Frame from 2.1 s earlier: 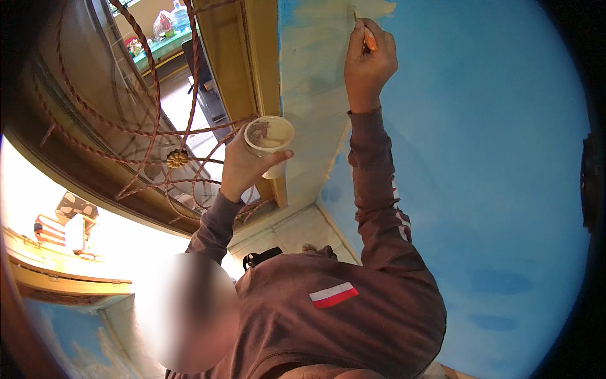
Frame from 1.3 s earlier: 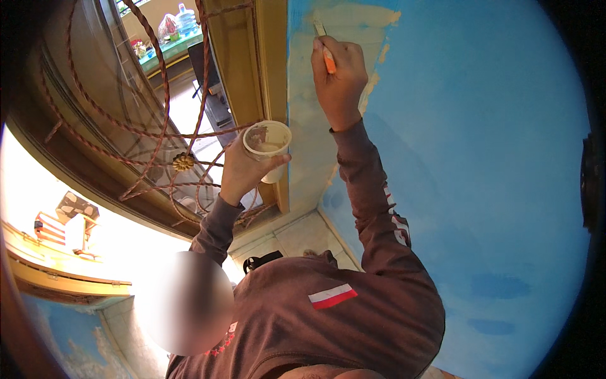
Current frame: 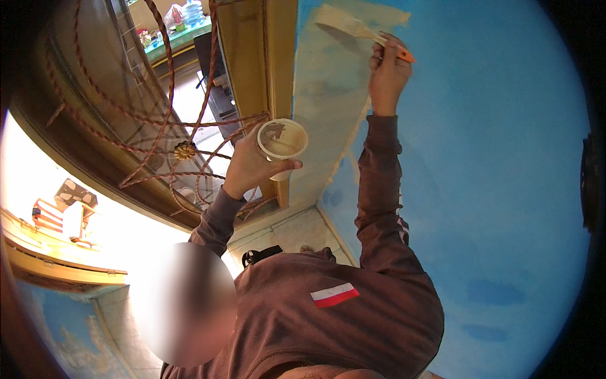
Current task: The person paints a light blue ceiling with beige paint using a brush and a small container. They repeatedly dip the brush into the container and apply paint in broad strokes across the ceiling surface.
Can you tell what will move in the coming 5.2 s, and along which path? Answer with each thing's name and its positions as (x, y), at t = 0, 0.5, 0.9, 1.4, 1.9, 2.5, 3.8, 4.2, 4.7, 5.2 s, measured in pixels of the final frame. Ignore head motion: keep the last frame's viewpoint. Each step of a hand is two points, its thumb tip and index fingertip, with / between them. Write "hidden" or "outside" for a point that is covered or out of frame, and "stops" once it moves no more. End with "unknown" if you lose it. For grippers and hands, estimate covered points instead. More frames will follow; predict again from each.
paintbrush with orange-tipped handle: (362, 31) (353, 36) (366, 39) (357, 19) (387, 5) (402, 10) (354, 37) (363, 58) (385, 66) (403, 70)
small white plastic paint container: (282, 143) (287, 147) (288, 147) (288, 147) (284, 146) (286, 149) (296, 157) stops
left hand: (299, 164)/(279, 127) (303, 171)/(284, 131) (304, 173)/(285, 133) (303, 173)/(285, 129) (300, 170)/(281, 128) (299, 174)/(283, 132) (309, 185)/(295, 139) (308, 185)/(294, 140) (308, 188)/(295, 144) (309, 189)/(297, 145)
right hand: (391, 40)/(381, 36) (381, 41)/(370, 39) (392, 43)/(382, 40) (389, 25)/(376, 23) (419, 12)/(405, 9) (431, 17)/(419, 13) (380, 37)/(370, 38) (389, 60)/(377, 57) (407, 73)/(397, 69) (401, 73)/(404, 66)

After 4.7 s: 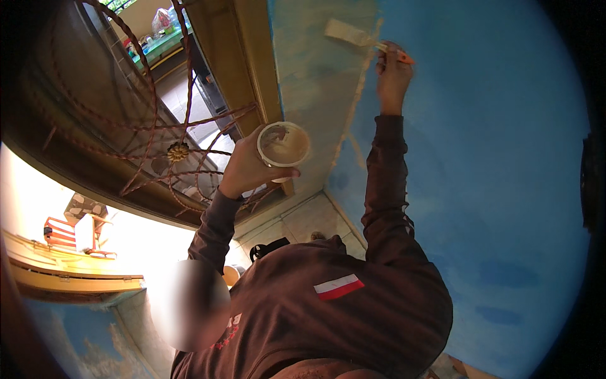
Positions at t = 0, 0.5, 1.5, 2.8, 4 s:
paintbrush with orange-tipped handle: (366, 41) (387, 43) (378, 117) (386, 250) (415, 238)
small white plastic paint container: (283, 147) (285, 148) (276, 156) (299, 215) (347, 188)
left hand: (297, 173)/(280, 130) (298, 174)/(283, 131) (291, 182)/(275, 140) (301, 241)/(303, 201) (351, 208)/(352, 174)
right hand: (390, 46)/(380, 43) (385, 46)/(387, 39) (392, 122)/(385, 121) (391, 260)/(386, 254) (423, 249)/(421, 244)

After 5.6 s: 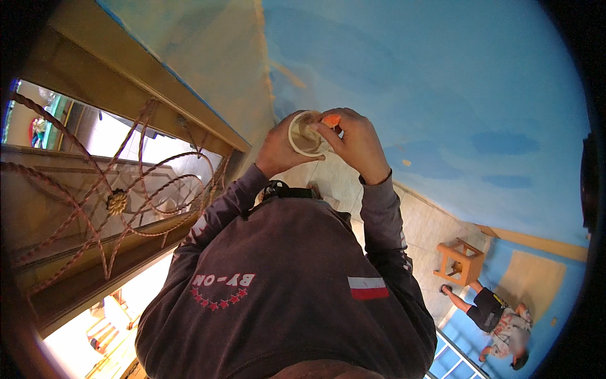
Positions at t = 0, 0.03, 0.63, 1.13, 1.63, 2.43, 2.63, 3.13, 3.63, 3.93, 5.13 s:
paintbrush with orange-tipped handle: (320, 127) (319, 127) (328, 145) (339, 140) (352, 123) outside outside outside outside outside outside
small white plastic paint container: (308, 134) (308, 134) (318, 147) (317, 139) (312, 123) outside outside outside outside outside outside
left hand: (322, 158)/(311, 112) (322, 158)/(311, 113) (330, 172)/(322, 129) (329, 164)/(315, 118) (328, 147)/(311, 105) outside outside outside outside outside outside
right hand: (315, 128)/(321, 122) (315, 128)/(321, 123) (324, 145)/(332, 140) (343, 138)/(347, 137) (373, 120)/(367, 121) outside outside outside outside unknown

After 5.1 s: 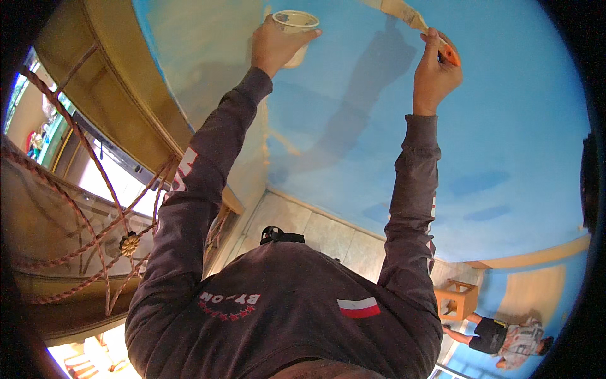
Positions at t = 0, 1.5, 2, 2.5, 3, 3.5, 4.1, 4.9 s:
paintbrush with orange-tipped handle: (419, 25) (502, 103) (511, 120) (337, 10) outside (317, 2) outside (325, 2)
small white plastic paint container: (294, 33) (289, 35) (291, 53) (280, 154) (257, 206) (248, 208) stops
left hand: (317, 35)/(293, 21) (310, 38)/(285, 23) (312, 58)/(285, 40) (298, 170)/(273, 142) (275, 220)/(250, 191) (266, 221)/(242, 195) stops
right hand: (431, 33)/(429, 32) (516, 120)/(511, 115) (522, 141)/(515, 133) (350, 15)/(347, 10) outside (326, 6)/(329, 4) outside (333, 6)/(335, 4)

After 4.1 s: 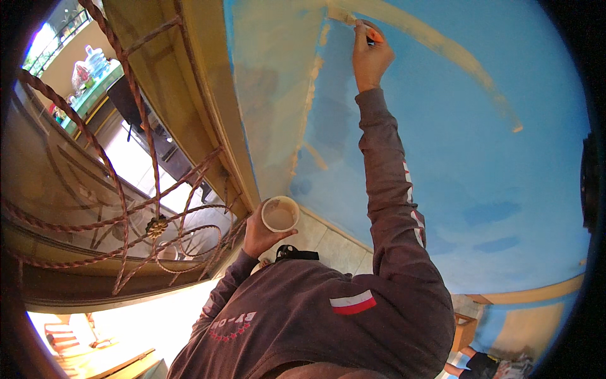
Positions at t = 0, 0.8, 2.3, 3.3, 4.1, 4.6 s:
paintbrush with orange-tipped handle: (352, 22) (380, 31) (361, 11) (497, 105) (529, 162) (411, 60)
small white plastic paint container: (280, 215) (279, 215) (280, 215) (307, 216) (318, 218) (306, 219)
left hand: (296, 231)/(276, 202) (295, 232)/(275, 201) (296, 233)/(277, 201) (317, 237)/(305, 201) (327, 239)/(320, 202) (319, 240)/(305, 202)
right hand: (357, 25)/(360, 23) (388, 36)/(389, 34) (367, 12)/(369, 9) (506, 117)/(503, 115) (536, 180)/(533, 172) (420, 68)/(417, 61)

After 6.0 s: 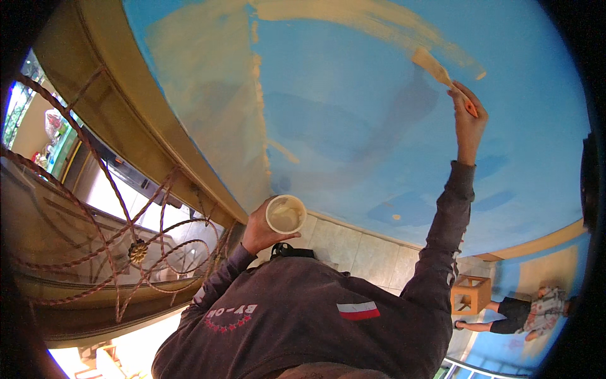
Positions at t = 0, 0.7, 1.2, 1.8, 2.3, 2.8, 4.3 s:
paintbrush with orange-tipped handle: (446, 80) (505, 142) (412, 74) (501, 138) (353, 87) (282, 35) (472, 136)
small white plastic paint container: (286, 215) (292, 214) (285, 211) (291, 207) (287, 205) (263, 214) (290, 202)
left hand: (299, 235)/(284, 199) (304, 234)/(290, 198) (301, 230)/(283, 196) (304, 226)/(290, 190) (301, 223)/(283, 186) (279, 230)/(255, 199) (298, 223)/(288, 186)
right hand: (455, 91)/(455, 84) (512, 158)/(513, 150) (423, 84)/(421, 76) (507, 154)/(509, 146) (362, 95)/(362, 86) (286, 40)/(286, 33) (476, 149)/(477, 142)

